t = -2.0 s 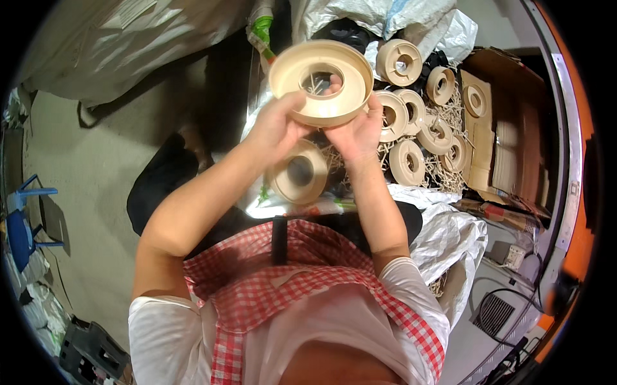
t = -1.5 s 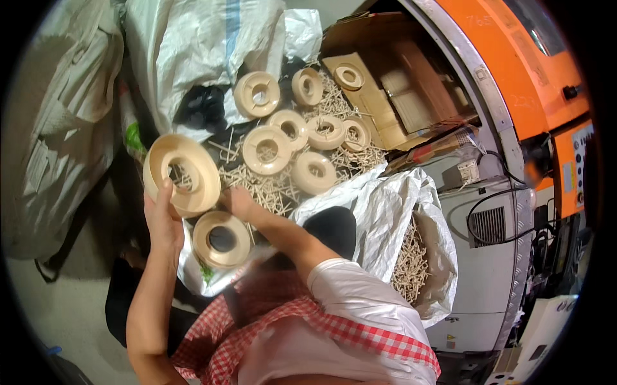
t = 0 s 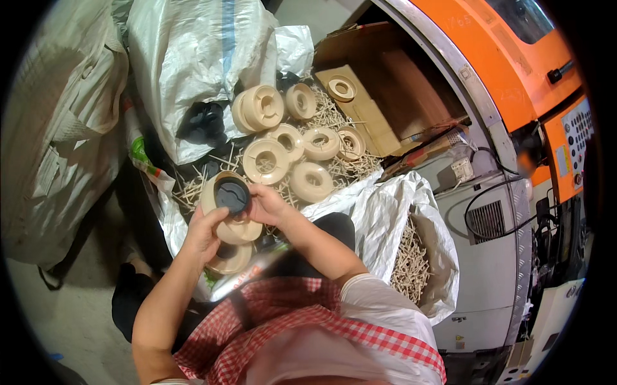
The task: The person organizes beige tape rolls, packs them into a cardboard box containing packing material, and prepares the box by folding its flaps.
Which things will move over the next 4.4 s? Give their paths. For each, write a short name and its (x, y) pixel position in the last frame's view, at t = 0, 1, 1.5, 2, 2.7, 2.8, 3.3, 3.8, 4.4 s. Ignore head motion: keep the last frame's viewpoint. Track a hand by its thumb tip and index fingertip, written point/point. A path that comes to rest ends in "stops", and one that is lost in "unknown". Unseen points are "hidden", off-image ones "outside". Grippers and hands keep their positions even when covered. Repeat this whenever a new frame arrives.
beige plastic ring: (224, 196) (215, 194) (223, 200) (224, 213) (229, 208) (227, 210) (231, 236) (227, 247) (227, 247)
beige plastic ring: (265, 161) (265, 161) (265, 161) (265, 161) (265, 161) (265, 161) (267, 161) (209, 174) (181, 175)
black plastic cap: (231, 195) (230, 201) (237, 203) (239, 224) (242, 215) (241, 215) (232, 236) (224, 242) (224, 242)
left hand: (225, 211)/(218, 193) (225, 213)/(219, 193) (237, 224)/(226, 198) (236, 222)/(232, 206) (241, 229)/(231, 207) (240, 230)/(230, 209) (219, 238)/(206, 221) (197, 187)/(198, 178) (197, 188)/(180, 171)
right hand: (245, 184)/(232, 186) (238, 219)/(230, 196) (236, 209)/(233, 206) (242, 233)/(230, 208) (240, 228)/(238, 208) (239, 220)/(241, 210) (270, 181)/(267, 166) (242, 156)/(226, 158) (228, 177)/(226, 172)

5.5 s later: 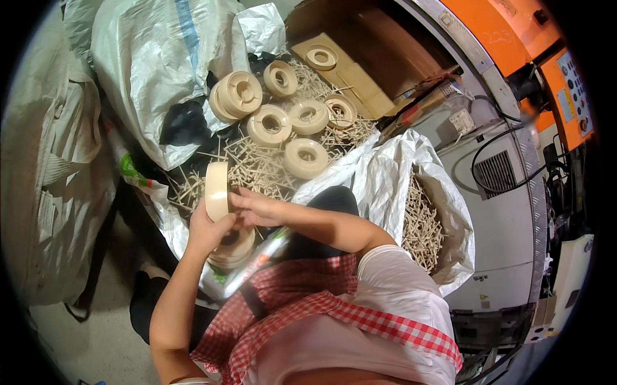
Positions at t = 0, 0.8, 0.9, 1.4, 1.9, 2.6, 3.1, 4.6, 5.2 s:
beige plastic ring: (218, 192) (226, 192) (226, 193) (228, 227) stops
beige plastic ring: (306, 158) (306, 158) (306, 158) (305, 152) (184, 171) (168, 175) (214, 175) (229, 182) (230, 182)
black plastic cap: (232, 198) (244, 198) (243, 198) (230, 227) (231, 226) (231, 226) (231, 226) hidden hidden
black plastic cap: hidden hidden hidden hidden hidden (213, 159) (240, 173) (247, 183) (239, 199)
left hand: (232, 215)/(225, 195) (240, 218)/(231, 196) (240, 216)/(231, 196) (210, 230)/(198, 218) (175, 182)/(175, 174) (191, 177)/(186, 173) (231, 186)/(225, 175) (240, 195)/(234, 186) (242, 197)/(235, 187)
right hand: (229, 205)/(227, 184) (240, 196)/(236, 200) (241, 195)/(237, 202) (300, 169)/(303, 149) (210, 153)/(204, 153) (220, 169)/(225, 169) (232, 183)/(235, 159) (241, 205)/(238, 171) (240, 193)/(235, 178)

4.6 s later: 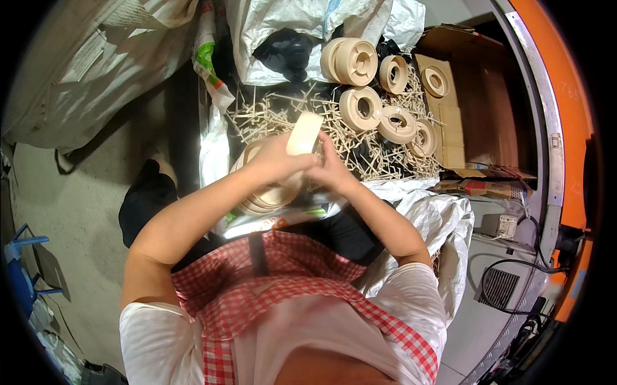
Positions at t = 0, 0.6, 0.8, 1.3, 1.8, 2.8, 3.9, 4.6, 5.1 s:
beige plastic ring: (305, 135) (304, 136) (299, 133) (279, 168) (281, 174) stops
beige plastic ring: (361, 108) (361, 108) (361, 108) (360, 109) (266, 83) (308, 113) (300, 122) (305, 118) (296, 113)
black plastic cap: (319, 147) (302, 157) (296, 160) (281, 168) stops
black plastic cap: hidden hidden hidden hidden hidden (326, 124) (314, 138) (318, 130) (308, 127)
left hand: (312, 157)/(309, 143) (312, 160)/(307, 144) (309, 155)/(303, 137) (263, 155)/(251, 138) (248, 84)/(245, 75) (311, 149)/(309, 125) (302, 152)/(300, 129) (311, 159)/(313, 131) (302, 153)/(300, 126)
right hand: (303, 165)/(316, 130) (308, 153)/(309, 134) (309, 146)/(306, 144) (352, 120)/(364, 110) (297, 75)/(296, 69) (305, 134)/(318, 112) (303, 155)/(310, 121) (309, 149)/(330, 111) (312, 128)/(313, 122)

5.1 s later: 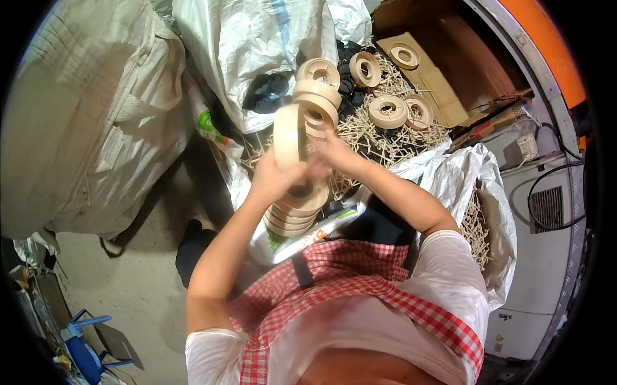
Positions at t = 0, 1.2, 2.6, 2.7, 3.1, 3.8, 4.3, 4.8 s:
beige plastic ring: (290, 138) (296, 167) hidden hidden hidden hidden hidden hidden
beige plastic ring: (316, 115) (316, 115) (316, 115) (316, 115) (312, 112) (339, 107) (346, 99) (257, 113)
left hand: (304, 164)/(296, 146) (300, 206)/(272, 162) unknown
right hand: (307, 143)/(309, 140) (297, 167)/(289, 142) unknown

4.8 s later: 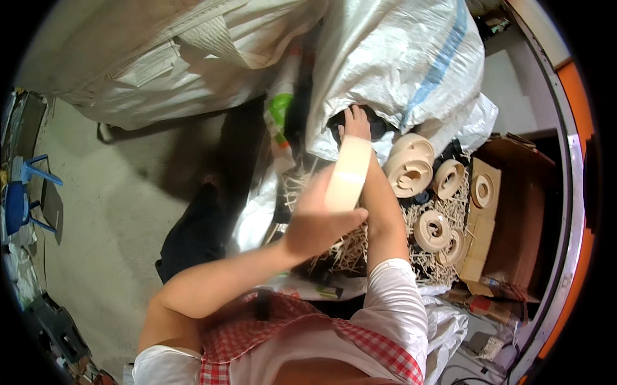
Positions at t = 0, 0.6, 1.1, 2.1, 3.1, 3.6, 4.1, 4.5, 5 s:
beige plastic ring: (348, 174) (322, 143) (337, 192) (356, 245) (307, 181) (288, 239) (294, 249) stops
beige plastic ring: (310, 220) (310, 220) (310, 220) (310, 220) (311, 230) (401, 239) (369, 179) (352, 175) (377, 224)
black plastic cap: hidden (363, 142) (378, 211) (364, 258) (311, 246) (289, 240) hidden hidden hidden
black plastic cap: hidden hidden hidden hidden hidden hidden hidden (393, 206) (380, 254)
left hand: (359, 212)/(346, 169) (345, 176)/(325, 144) (348, 220)/(343, 191) (358, 278)/(359, 251) (313, 206)/(304, 165) (289, 239)/(285, 206) (369, 226)/(362, 174) (367, 220)/(359, 187) (365, 266)/(372, 236)
right hand: (339, 124)/(345, 111) (360, 150)/(365, 138) (386, 206)/(388, 201) (357, 261)/(355, 243) (319, 223)/(314, 211) (407, 269)/(418, 261) (386, 201)/(411, 191) (405, 208)/(411, 201) (365, 251)/(369, 227)

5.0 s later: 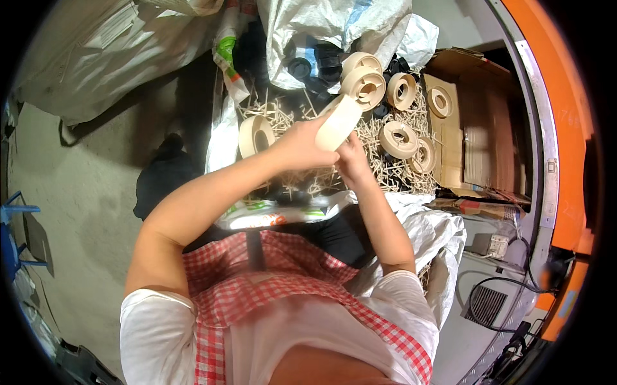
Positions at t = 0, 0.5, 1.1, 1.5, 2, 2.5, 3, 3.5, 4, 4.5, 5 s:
beige plastic ring: (338, 123) (329, 126) (323, 131) (315, 134) (320, 130) (319, 132) (318, 128) (270, 132) (271, 130) stops
beige plastic ring: hidden hidden hidden hidden hidden (293, 134) (293, 134) (314, 144) (319, 106) (299, 91) (312, 148)
black plastic cap: (348, 142) (341, 145) (334, 147) hidden hidden hidden hidden hidden hidden hidden hidden
black plastic cap: hidden hidden hidden hidden hidden hidden hidden hidden hidden (333, 117) (325, 162)
left hand: (337, 155)/(336, 129) (331, 156)/(332, 131) (335, 155)/(335, 142) (325, 145)/(322, 144) (326, 156)/(322, 141) (326, 161)/(323, 135) (323, 159)/(321, 137) (270, 124)/(255, 99) (300, 94)/(302, 86) (316, 111)/(310, 97) (330, 143)/(334, 137)
right hand: (332, 139)/(331, 122) (329, 137)/(327, 126) (318, 158)/(324, 134) (319, 166)/(313, 147) (312, 160)/(321, 128) (319, 151)/(320, 134) (320, 140)/(322, 122) (301, 167)/(308, 142) (338, 100)/(325, 95) (342, 108)/(339, 101) (315, 169)/(313, 145)

